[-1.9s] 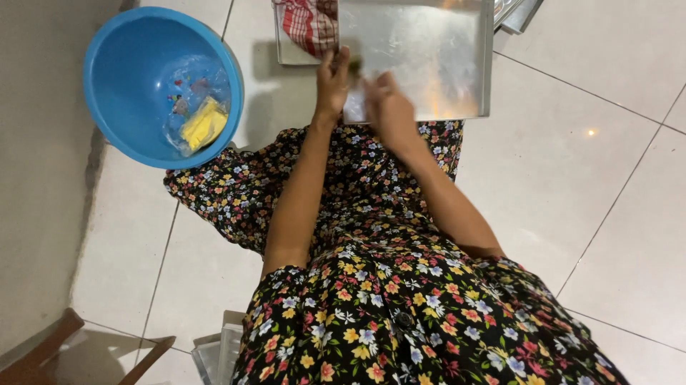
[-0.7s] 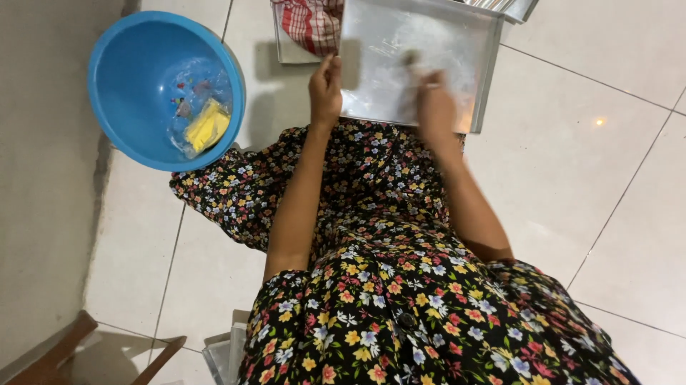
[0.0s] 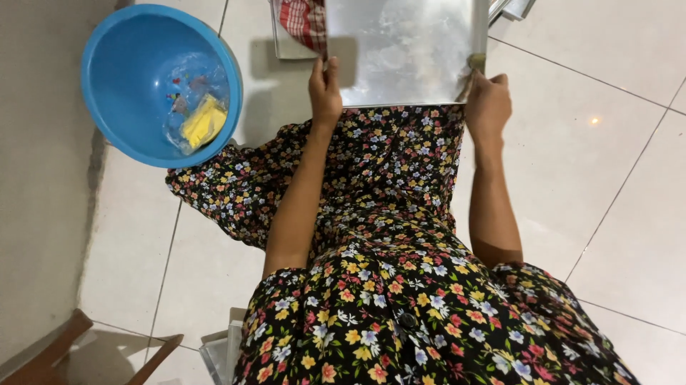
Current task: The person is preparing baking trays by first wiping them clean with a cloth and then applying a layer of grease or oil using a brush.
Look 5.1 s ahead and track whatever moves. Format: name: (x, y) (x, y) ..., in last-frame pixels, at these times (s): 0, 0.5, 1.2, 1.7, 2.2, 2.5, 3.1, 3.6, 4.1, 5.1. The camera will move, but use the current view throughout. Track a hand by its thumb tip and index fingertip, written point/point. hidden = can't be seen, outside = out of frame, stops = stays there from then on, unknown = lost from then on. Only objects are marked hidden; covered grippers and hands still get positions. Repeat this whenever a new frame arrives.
rectangular metal baking tray: (405, 45) (405, 43) (409, 46) (414, 52) (402, 48) (372, 44) (418, 78) (411, 71) (391, 67) (396, 58)
wooden-handled brush: (478, 81) (435, 101) (476, 113) (403, 116) (412, 128) (421, 143) (377, 55) (372, 70) (378, 80) (491, 142)
left hand: (332, 59)/(338, 48) (327, 55)/(333, 42) (334, 48)/(343, 41) (337, 57)/(328, 48) (349, 63)/(338, 50) (319, 46)/(316, 36) (371, 76)/(352, 51) (357, 68)/(345, 43) (339, 59)/(336, 44) (340, 45)/(334, 28)
right hand: (467, 77)/(466, 77) (423, 101)/(416, 95) (455, 111)/(439, 106) (373, 101)/(356, 93) (386, 111)/(374, 95) (410, 144)/(391, 130) (382, 63)/(370, 30) (383, 83)/(371, 51) (387, 89)/(372, 70) (477, 123)/(461, 118)

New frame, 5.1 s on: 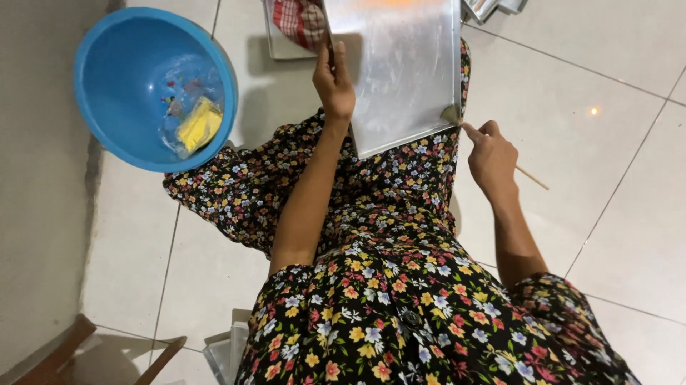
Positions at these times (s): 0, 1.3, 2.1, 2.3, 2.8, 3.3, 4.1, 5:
rectangular metal baking tray: (399, 62) outside outside outside stops
rectangular metal baking tray: (289, 45) (289, 45) (289, 45) outside outside outside (242, 19) (206, 26)
wooden-handled brush: (491, 148) (649, 5) outside outside outside outside (81, 85) (81, 85)
red and white checkered cloth: (298, 21) (298, 21) (298, 21) outside outside outside (185, 21) (161, 52)
left hand: (343, 47)/(337, 30) outside outside (312, 23)/outside (310, 30)/(298, 24) (328, 21)/(325, 18) (261, 36)/(262, 26) (217, 54)/(218, 38)
right hand: (477, 129)/(462, 123) (594, 15)/(595, 11) outside outside (360, 1)/outside outside outside (233, 49)/(230, 44)

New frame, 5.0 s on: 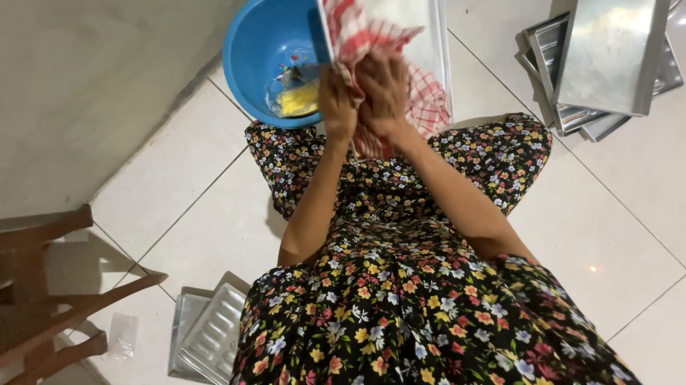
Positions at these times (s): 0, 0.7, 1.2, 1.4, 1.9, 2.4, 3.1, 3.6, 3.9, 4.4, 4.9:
rectangular metal baking tray: (391, 62) (369, 69) (389, 68) (369, 62) (389, 63) (417, 92) (374, 78) (408, 74) (419, 91) (406, 92) (413, 87)
red and white checkered cloth: (384, 75) (371, 99) (388, 117) (393, 110) (369, 108) (429, 95) (420, 110) (385, 70) (460, 36) (442, 41) (412, 35)
left hand: (337, 70)/(343, 58) (314, 45)/(327, 54) (333, 54)/(340, 66) (314, 52)/(317, 60) (326, 76)/(359, 74) (362, 96)/(391, 85) (318, 77)/(339, 70) (349, 76)/(365, 57) (363, 97)/(377, 87) (355, 93)/(368, 79) (356, 83)/(371, 72)
right hand: (352, 72)/(351, 67) (344, 139)/(340, 119) (356, 128)/(357, 120) (399, 111)/(395, 107) (355, 132)/(362, 121) (426, 57)/(432, 19) (445, 71)/(434, 73) (389, 116)/(389, 79) (445, 41)/(459, 16) (433, 43)/(450, 23) (419, 35)/(435, 17)

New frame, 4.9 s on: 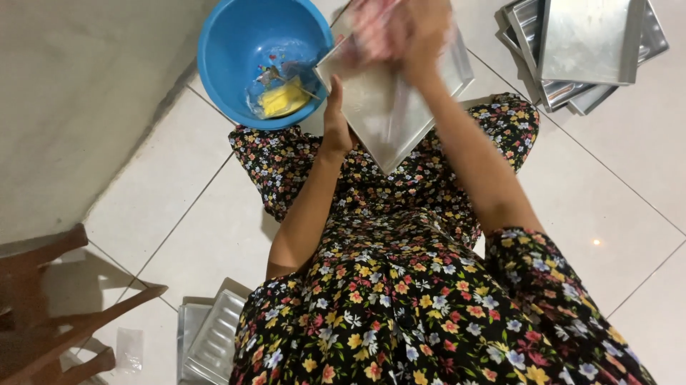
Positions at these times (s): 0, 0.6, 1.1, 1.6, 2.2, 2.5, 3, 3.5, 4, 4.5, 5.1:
rectangular metal baking tray: (392, 81) (387, 76) (384, 67) (359, 63) (371, 60) (387, 65) (394, 70) (394, 63) (379, 54) (383, 69) (389, 73)
red and white checkered cloth: (388, 28) (428, 17) (402, 25) (384, 29) (435, 23) (355, 58) (368, 56) (379, 51) (359, 52) (378, 54) (366, 60)
left hand: (334, 82)/(350, 69) (331, 79)/(347, 63) (323, 67)/(344, 55) (294, 60)/(307, 33) (305, 65)/(316, 44) (326, 62)/(350, 43) (338, 59)/(360, 53) (352, 53)/(371, 65) (332, 49)/(356, 42) (328, 64)/(340, 41) (343, 62)/(361, 55)
right hand: (396, 27)/(409, 7) outside (398, 16)/outside (405, 35)/(390, 23) (436, 31)/(440, 1) (347, 58)/(355, 37) (370, 48)/(378, 22) (428, 28)/outside (354, 72)/(352, 70) (395, 53)/(387, 43) (373, 56)/(384, 38)

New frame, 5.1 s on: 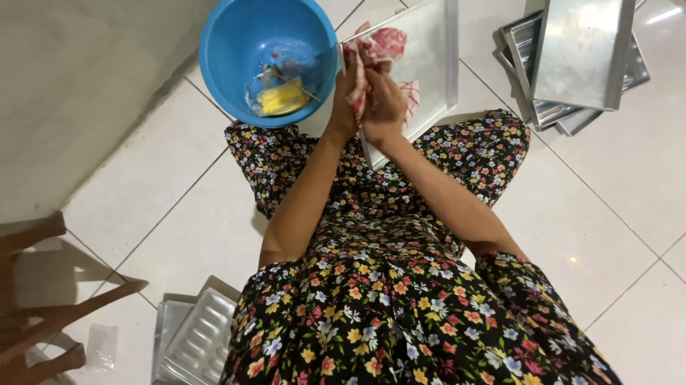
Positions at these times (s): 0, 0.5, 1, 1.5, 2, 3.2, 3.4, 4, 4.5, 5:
rectangular metal baking tray: (401, 77) (401, 76) (395, 71) (377, 69) (396, 83) (379, 171) (368, 148) (385, 85) (396, 78) (407, 84)
wooden-handled brush: (298, 88) (298, 88) (298, 88) (298, 88) (298, 88) (298, 88) (298, 88) (278, 66) (365, 58) (415, 58)
red and white checkered cloth: (377, 62) (386, 56) (394, 45) (424, 41) (423, 35) (389, 114) (397, 96) (447, 58) (451, 87) (461, 96)
left hand: (356, 62)/(374, 57) (358, 60)/(369, 39) (357, 66)/(351, 43) (323, 56)/(329, 24) (362, 66)/(363, 34) (331, 107)/(342, 124) (304, 76)/(311, 85) (287, 66)/(284, 67) (362, 79)/(361, 64) (411, 70)/(416, 55)
right hand: (384, 59)/(397, 42) (369, 59)/(375, 49) (406, 59)/(411, 43) (417, 52)/(428, 40) (413, 45)/(408, 32) (367, 123)/(366, 100) (376, 104)/(373, 97) (430, 43)/(429, 43) (448, 65)/(443, 68) (462, 75)/(458, 75)

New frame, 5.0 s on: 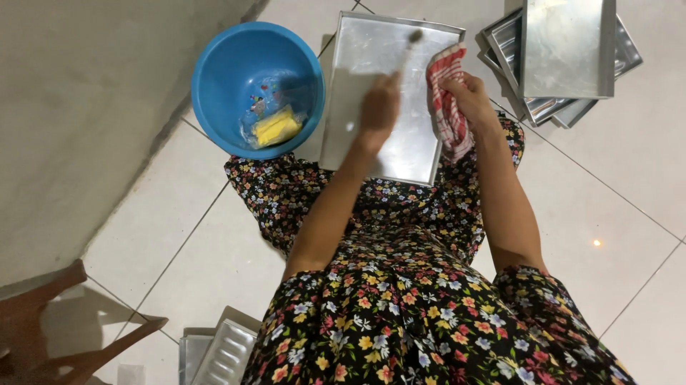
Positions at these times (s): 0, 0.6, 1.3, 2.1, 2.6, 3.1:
rectangular metal baking tray: (392, 98) (405, 122) (473, 177) (463, 182) (467, 182) (456, 177)
wooden-handled brush: (397, 73) (417, 104) (444, 152) (458, 156) (466, 159) (457, 160)
red and white checkered cloth: (448, 101) (462, 127) (522, 169) (429, 98) (319, 92) (324, 84)
left hand: (394, 85)/(397, 69) (416, 122)/(420, 109) (440, 165)/(446, 154) (447, 177)/(452, 165) (461, 180)/(453, 175) (454, 174)/(459, 162)
right hand: (445, 82)/(440, 83) (457, 108)/(454, 113) (521, 158)/(526, 170) (465, 81)/(454, 78) (346, 69)/(343, 59) (483, 191)/(498, 181)

